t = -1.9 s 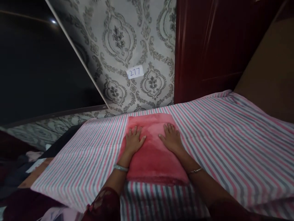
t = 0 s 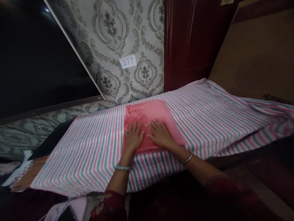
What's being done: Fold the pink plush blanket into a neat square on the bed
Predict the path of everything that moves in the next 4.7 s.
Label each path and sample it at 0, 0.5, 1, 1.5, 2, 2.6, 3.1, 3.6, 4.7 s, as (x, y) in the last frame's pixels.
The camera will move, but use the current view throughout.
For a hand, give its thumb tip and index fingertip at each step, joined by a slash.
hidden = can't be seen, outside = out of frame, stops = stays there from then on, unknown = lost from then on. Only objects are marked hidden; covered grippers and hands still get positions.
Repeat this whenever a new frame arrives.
left hand: (143, 132)/(140, 124) (143, 131)/(140, 124) (138, 133)/(135, 125) (136, 138)/(134, 130) (136, 137)/(134, 129) (138, 121)/(136, 115) (138, 121)/(136, 115) (137, 121)/(136, 115) (131, 122)/(125, 117)
right hand: (149, 134)/(148, 125) (175, 131)/(173, 124) (146, 132)/(143, 123) (139, 139)/(140, 129) (169, 128)/(170, 121) (148, 118)/(147, 112) (155, 109)/(156, 104) (153, 106)/(153, 104) (174, 130)/(173, 124)

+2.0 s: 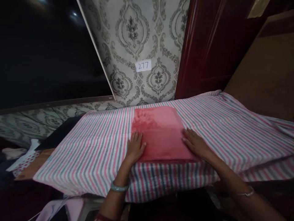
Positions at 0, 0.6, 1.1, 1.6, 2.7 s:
left hand: (144, 141)/(141, 133) (146, 125)/(145, 119) (146, 124)/(144, 118) (146, 124)/(144, 118) (139, 125)/(134, 119)
right hand: (180, 138)/(180, 129) (157, 124)/(157, 117) (166, 114)/(167, 109) (163, 112)/(163, 109) (185, 140)/(184, 133)

